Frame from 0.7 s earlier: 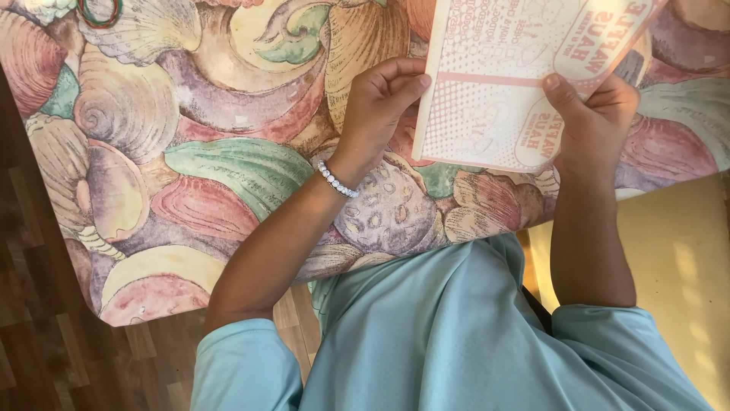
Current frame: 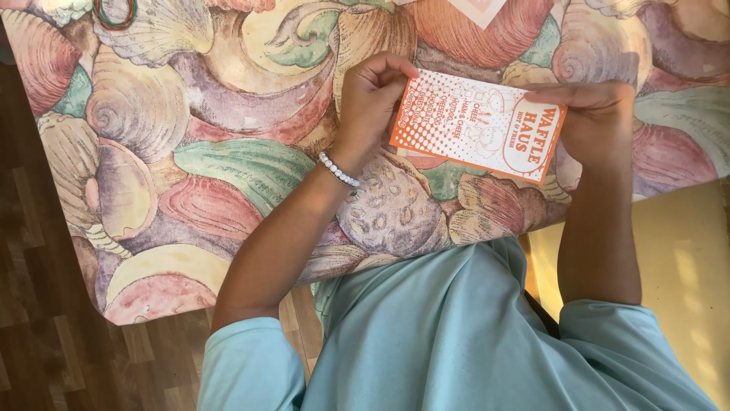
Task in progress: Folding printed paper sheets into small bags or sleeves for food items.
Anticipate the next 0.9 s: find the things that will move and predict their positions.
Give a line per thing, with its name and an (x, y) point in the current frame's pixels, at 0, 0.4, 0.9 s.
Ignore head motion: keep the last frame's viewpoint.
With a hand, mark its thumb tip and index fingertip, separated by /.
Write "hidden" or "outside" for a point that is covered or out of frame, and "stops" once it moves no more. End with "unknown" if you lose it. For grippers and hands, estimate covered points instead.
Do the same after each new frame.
orange and white Waffle Haus paper sleeve: (478, 123) (489, 86) (455, 67)
left hand: (415, 78)/(418, 74) (419, 59)/(424, 63) (407, 47)/(410, 26)
right hand: (534, 105)/(533, 95) (554, 82)/(551, 91) (543, 118)/(590, 24)

